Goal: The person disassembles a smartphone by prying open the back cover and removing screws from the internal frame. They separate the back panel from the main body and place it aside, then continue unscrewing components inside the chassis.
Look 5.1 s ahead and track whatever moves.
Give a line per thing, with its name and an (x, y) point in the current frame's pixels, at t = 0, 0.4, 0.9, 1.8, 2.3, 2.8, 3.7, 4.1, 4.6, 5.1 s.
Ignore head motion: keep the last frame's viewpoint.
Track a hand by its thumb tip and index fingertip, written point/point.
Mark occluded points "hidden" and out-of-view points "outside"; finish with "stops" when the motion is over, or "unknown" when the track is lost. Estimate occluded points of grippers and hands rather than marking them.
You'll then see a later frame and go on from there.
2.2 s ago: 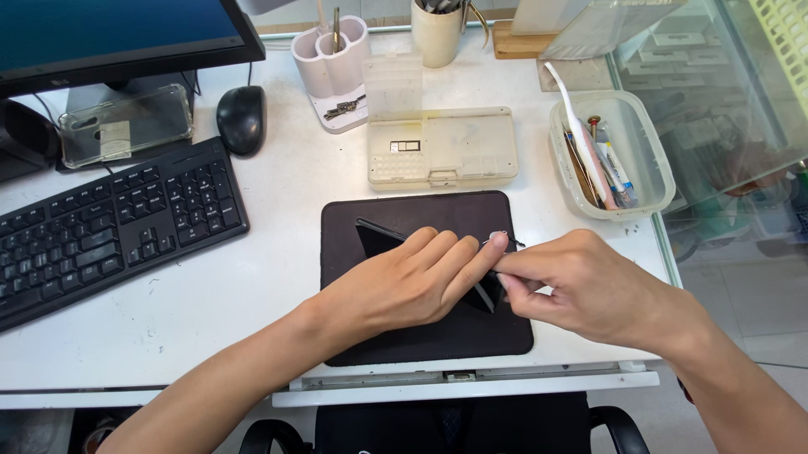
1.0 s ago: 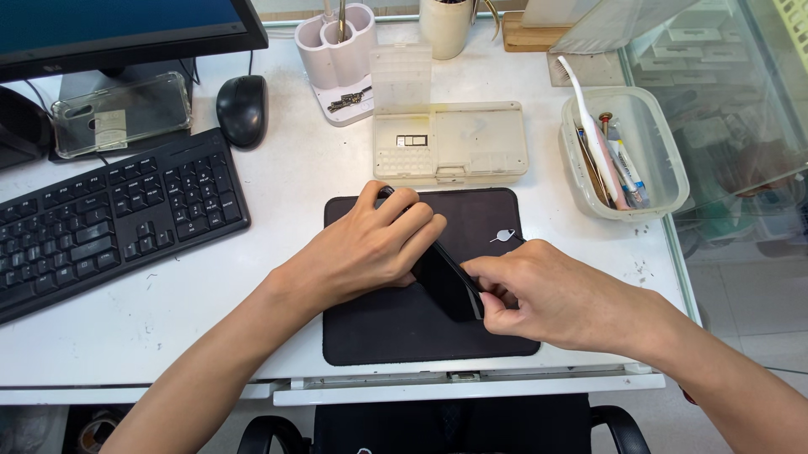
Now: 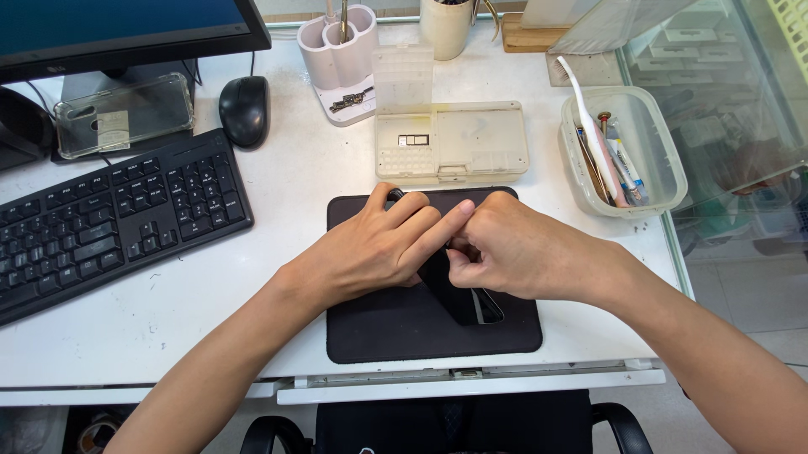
smartphone body with battery: (439, 267) (444, 275) (439, 264) (452, 271) (446, 259) (453, 233) (472, 256) (458, 273) (458, 296) (453, 263)
black phone back cover: (448, 253) (454, 261) (450, 255) (471, 267) (464, 257) (466, 223) (485, 239) (465, 252) (467, 279) (470, 260)
left hand: (412, 281)/(463, 202) (414, 281)/(460, 198) (409, 275)/(439, 177) (427, 288)/(439, 169) (460, 277)/(384, 165) (479, 276)/(409, 146) (456, 300)/(459, 178) (439, 303)/(464, 237) (431, 309)/(481, 242) (448, 314)/(462, 192)
right hand: (459, 267)/(482, 271) (449, 251)/(476, 258) (468, 273)/(469, 274) (437, 222)/(439, 221) (453, 203)/(429, 184) (496, 213)/(463, 179) (521, 267)/(480, 205) (515, 275)/(479, 238) (529, 296)/(492, 272) (502, 281)/(469, 209)

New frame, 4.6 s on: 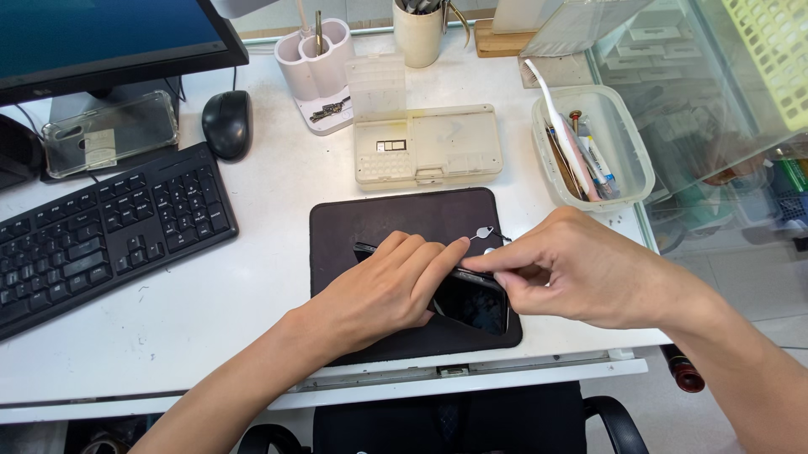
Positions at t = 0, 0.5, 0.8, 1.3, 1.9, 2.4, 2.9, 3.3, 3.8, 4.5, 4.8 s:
smartphone body with battery: (444, 294) (434, 260) (424, 239) (409, 246) (419, 250) (423, 249) (398, 253) (376, 251) (368, 232) (384, 231) (371, 232)
black phone back cover: (452, 277) (450, 258) (438, 236) (415, 246) (424, 250) (431, 251) (420, 252) (396, 250) (383, 221) (411, 210) (421, 194)
left hand: (419, 308)/(463, 240) (434, 311)/(440, 192) (438, 309)/(431, 175) (410, 294)/(407, 199) (418, 276)/(415, 192) (426, 280)/(415, 195) (412, 305)/(403, 199) (400, 309)/(385, 196) (378, 247)/(355, 164) (376, 220)/(357, 158) (347, 215)/(347, 155)
right hand: (513, 291)/(477, 269) (480, 276)/(447, 207) (440, 297)/(425, 173) (421, 308)/(402, 199) (437, 299)/(413, 217) (449, 293)/(428, 228) (410, 311)/(417, 184) (404, 327)/(395, 205) (419, 297)/(401, 218) (441, 260)/(412, 218) (457, 234)/(415, 220)

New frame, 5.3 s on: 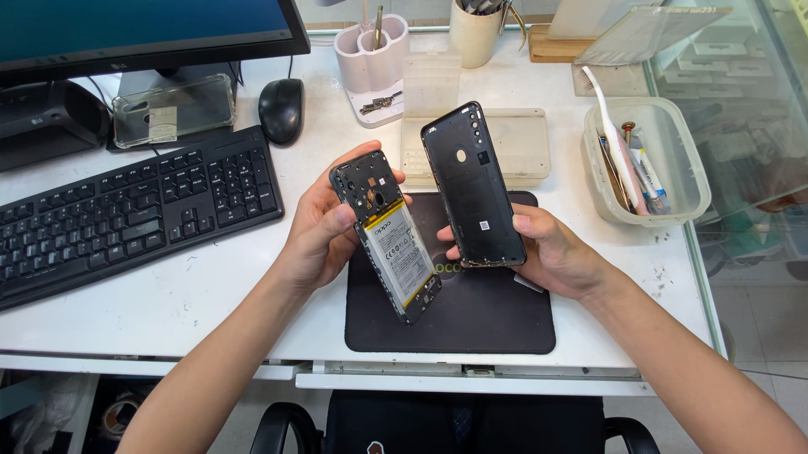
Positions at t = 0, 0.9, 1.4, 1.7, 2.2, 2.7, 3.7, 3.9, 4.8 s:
smartphone body with battery: (388, 236) (333, 222) (366, 245) (382, 254) (388, 253) (393, 255) (360, 219) (389, 218) (372, 219)
black phone back cover: (472, 187) (511, 175) (509, 190) (488, 223) (502, 240) (509, 242) (512, 203) (509, 204) (554, 200)
left hand: (352, 207)/(375, 147) (269, 180)/(316, 143) (311, 203)/(358, 157) (345, 211)/(376, 173) (357, 206)/(372, 183) (360, 206)/(373, 186) (333, 178)/(318, 144) (386, 178)/(359, 139) (396, 243)/(372, 170)
right hand: (514, 211)/(455, 213) (564, 193)/(532, 188) (559, 203)/(534, 189) (532, 225)/(504, 217) (545, 229)/(514, 219) (549, 228)/(512, 224) (564, 204)/(544, 180) (560, 204)/(540, 180) (611, 215)/(592, 186)

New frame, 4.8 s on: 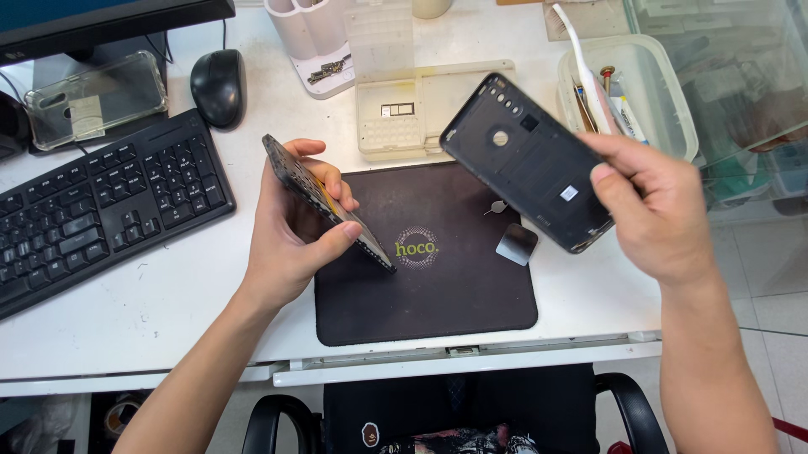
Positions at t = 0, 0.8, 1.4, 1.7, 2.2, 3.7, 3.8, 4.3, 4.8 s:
black phone back cover: (533, 161) (478, 201) (435, 227) (436, 227) (436, 229) (445, 219) (450, 200) (470, 142) (472, 216)
left hand: (358, 230)/(322, 148) (364, 244)/(333, 154) (365, 241)/(332, 149) (368, 243)/(335, 150) (369, 245)/(337, 152) (361, 240)/(326, 153) stops
right hand: (597, 174)/(574, 142) (533, 206)/(509, 183) (489, 266)/(477, 240) (478, 299)/(463, 285) (462, 302)/(468, 295) (463, 278)/(483, 177) (479, 259)/(484, 155) (512, 194)/(491, 90) (509, 252)/(473, 203)

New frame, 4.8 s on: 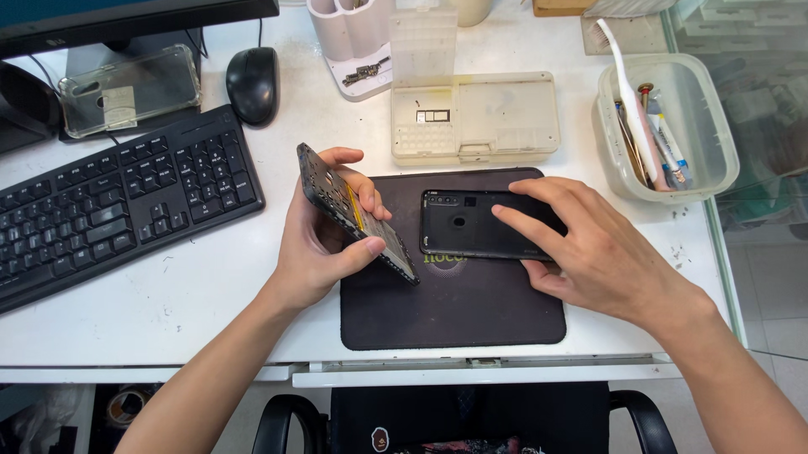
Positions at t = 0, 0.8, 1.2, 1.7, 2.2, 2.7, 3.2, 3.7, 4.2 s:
black phone back cover: (495, 224) (485, 234) (485, 234) (485, 234) (485, 234) (485, 234) (485, 234) (485, 234) (526, 216)
right hand: (528, 262)/(497, 211) (478, 271)/(470, 256) (473, 274)/(468, 261) (471, 209)/(474, 200) (473, 211)/(472, 202) (475, 272)/(469, 253) (473, 275)/(467, 269) (484, 285)/(470, 227) (526, 265)/(534, 166)

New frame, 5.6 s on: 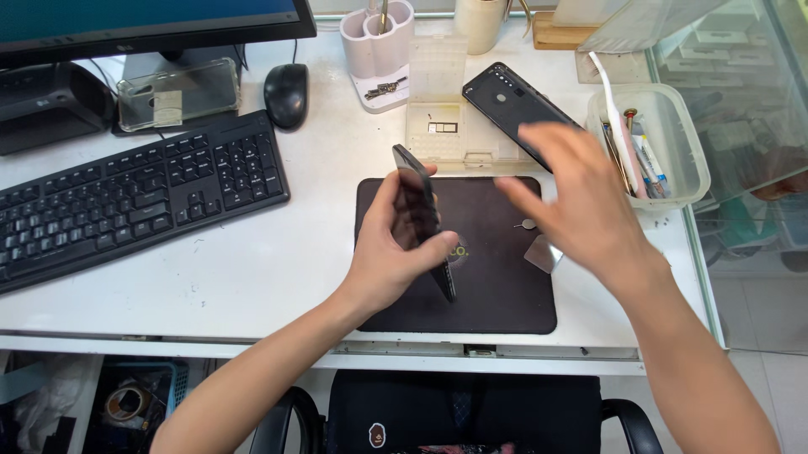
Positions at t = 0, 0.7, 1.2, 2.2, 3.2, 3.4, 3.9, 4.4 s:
smartphone body with battery: (423, 223) (427, 266) (448, 259) (460, 255) stops
SIM ejector pin with black cord: (528, 223) (542, 230) (553, 232) (576, 236) stops
thin metal pry card: (543, 253) (558, 251) (563, 249) (572, 247) (572, 247) (572, 247) (572, 247) hidden
brass precision screwdriver: (616, 158) (616, 158) (616, 158) (616, 158) (620, 159) (622, 158) (638, 101) (465, 134)
white toothbrush: (614, 117) (614, 117) (614, 117) (614, 117) (666, 95) (665, 93) (646, 88) (646, 88)
left hand: (453, 242)/(435, 170) (412, 209)/(473, 237) (414, 205)/(472, 208) (451, 257)/(427, 198) (436, 260)/(446, 189) (437, 262)/(446, 181) (437, 254)/(420, 186) (437, 253)/(419, 196)
right hand: (505, 189)/(527, 132) (575, 251)/(540, 229) (555, 264)/(544, 237) (621, 156)/(642, 141) (618, 146)/(642, 147) (621, 147)/(635, 148) (666, 112)/(651, 127) (464, 160)/(484, 119)

